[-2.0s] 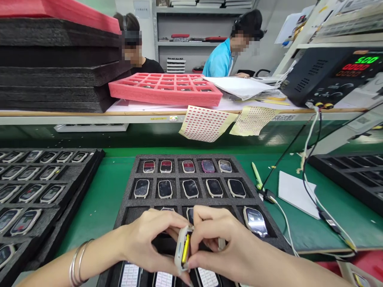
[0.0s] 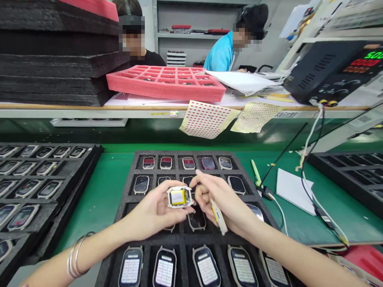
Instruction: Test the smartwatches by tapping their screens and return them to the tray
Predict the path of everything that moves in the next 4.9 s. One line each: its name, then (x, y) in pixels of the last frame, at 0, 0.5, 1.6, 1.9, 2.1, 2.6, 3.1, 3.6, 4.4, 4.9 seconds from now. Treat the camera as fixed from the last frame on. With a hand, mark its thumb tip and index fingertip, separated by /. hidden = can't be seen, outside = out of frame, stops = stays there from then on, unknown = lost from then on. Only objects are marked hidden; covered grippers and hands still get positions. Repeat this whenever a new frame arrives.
silver smartwatch with open back: (179, 197) (169, 200) (165, 199) (164, 196) (164, 197) (164, 200) (164, 201) (163, 201) (162, 205) (161, 205)
silver smartwatch: (219, 217) (204, 218) (194, 201) (191, 203) (195, 206) (192, 200) (201, 211) (201, 205) (200, 209) (200, 210)
left hand: (187, 209)/(187, 184) (173, 189)/(172, 202) (176, 207)/(173, 189) (172, 202)/(174, 180) (173, 203)/(174, 180) (173, 205)/(173, 182) (172, 205)/(174, 184) (172, 204)/(174, 184) (170, 209)/(175, 190) (168, 206)/(172, 185)
right hand: (194, 171)/(191, 185) (197, 229)/(186, 184) (189, 215)/(188, 192) (191, 211)/(182, 187) (193, 197)/(181, 187) (195, 197)/(183, 184) (210, 207)/(183, 187) (207, 204)/(186, 189) (206, 211)/(186, 191) (206, 213)/(186, 189)

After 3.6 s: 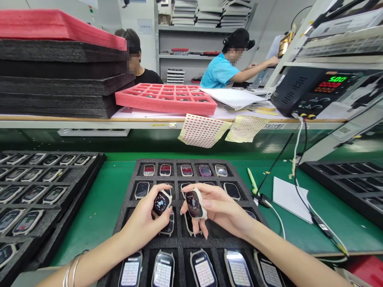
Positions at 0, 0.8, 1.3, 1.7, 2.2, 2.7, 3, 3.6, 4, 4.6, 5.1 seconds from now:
silver smartwatch: (195, 204) (194, 208) (194, 208) (194, 209) (191, 201) (191, 196) (193, 196) (197, 211) (220, 216) hidden hidden
silver smartwatch: (193, 225) (193, 225) (193, 225) (193, 225) (193, 225) (193, 225) (193, 225) (193, 225) (193, 225) (191, 228) (183, 199)
left hand: (169, 207)/(172, 188) (168, 211)/(172, 193) (167, 208)/(170, 189) (165, 206)/(166, 186) (169, 203)/(166, 179) (163, 200)/(168, 181) (163, 202)/(171, 185) (166, 209)/(170, 188) (171, 202)/(173, 192) (171, 215)/(167, 189) (167, 211)/(164, 189)
right hand: (200, 202)/(182, 191) (199, 208)/(182, 192) (199, 211)/(182, 190) (200, 211)/(182, 190) (197, 201)/(180, 185) (193, 189)/(182, 182) (194, 192)/(183, 179) (198, 226)/(188, 194) (223, 228)/(209, 200) (190, 228)/(188, 224) (186, 193)/(176, 179)

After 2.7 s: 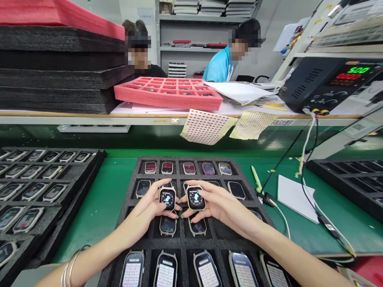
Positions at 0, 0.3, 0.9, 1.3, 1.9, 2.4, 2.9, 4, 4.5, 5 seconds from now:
silver smartwatch with open back: (167, 199) (167, 199) (167, 201) (167, 204) (162, 203) (160, 204) (157, 209) (158, 215) (160, 213) (163, 211)
silver smartwatch: (196, 197) (197, 197) (202, 213) (226, 217) hidden hidden hidden hidden hidden hidden
silver smartwatch: (197, 226) (197, 226) (197, 226) (197, 226) (196, 232) (187, 202) (187, 209) (196, 215) (208, 231) (202, 216)
left hand: (166, 200)/(171, 180) (166, 203)/(174, 185) (169, 210)/(173, 188) (174, 204)/(176, 192) (174, 217)/(170, 189) (170, 212)/(167, 189) (169, 212)/(169, 197) (170, 215)/(168, 201) unknown
right hand: (198, 190)/(185, 182) (198, 193)/(187, 178) (203, 229)/(192, 195) (229, 230)/(214, 200) (194, 229)/(192, 226) (190, 194)/(179, 178) (193, 208)/(176, 187) (193, 222)/(175, 199) (208, 257)/(177, 208) (201, 215)/(180, 195)

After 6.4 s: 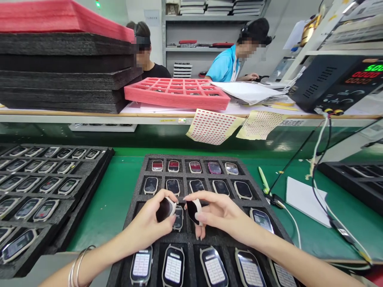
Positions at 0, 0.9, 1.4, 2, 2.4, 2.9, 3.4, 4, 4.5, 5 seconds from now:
silver smartwatch with open back: (165, 210) (167, 199) (169, 195) (165, 203) (172, 201) (173, 206) (169, 210) (166, 213) stops
silver smartwatch: (194, 211) hidden hidden (197, 209) (199, 203) (201, 206) (193, 210) (195, 212) stops
left hand: (175, 213)/(177, 203) (174, 213)/(178, 190) (176, 210)/(177, 186) (171, 209)/(175, 195) (174, 205)/(178, 185) (172, 204)/(180, 192) (176, 216)/(180, 201) (172, 216)/(177, 203) (172, 213)/(177, 200) (172, 212)/(176, 198)

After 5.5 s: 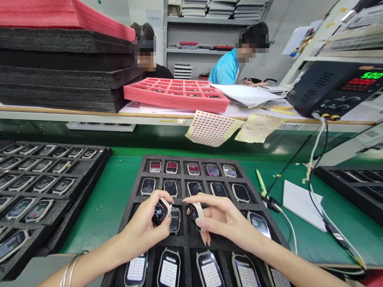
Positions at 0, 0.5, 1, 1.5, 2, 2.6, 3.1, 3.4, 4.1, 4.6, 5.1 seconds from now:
silver smartwatch with open back: (161, 212) (170, 206) (170, 208) (165, 216) (163, 214) (163, 215) (163, 215) (162, 214) (167, 206) stops
left hand: (168, 214)/(172, 203) (170, 207)/(176, 192) (171, 207)/(177, 195) (170, 221)/(175, 209) (169, 221)/(174, 208) (169, 221)/(173, 210) (169, 221)/(173, 211) (169, 219)/(172, 208) (172, 213)/(176, 191) (167, 213)/(178, 194) (178, 217)/(178, 198)
right hand: (196, 220)/(184, 200) (194, 201)/(185, 192) (194, 206)/(184, 189) (193, 222)/(182, 204) (192, 220)/(181, 203) (192, 225)/(181, 209) (193, 225)/(182, 208) (193, 224)/(182, 207) (195, 209)/(182, 193) (195, 201)/(185, 193) (195, 210)/(183, 196)

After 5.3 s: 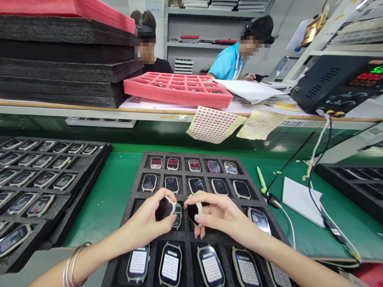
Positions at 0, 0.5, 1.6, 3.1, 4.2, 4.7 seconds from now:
left hand: (173, 215)/(176, 203) (171, 214)/(174, 201) (171, 218)/(177, 206) (171, 220)/(178, 209) (174, 207)/(179, 191) (171, 205)/(179, 193)
right hand: (197, 217)/(185, 203) (194, 217)/(182, 195) (192, 221)/(180, 199) (191, 224)/(182, 204) (196, 203)/(186, 190) (196, 204)/(185, 186)

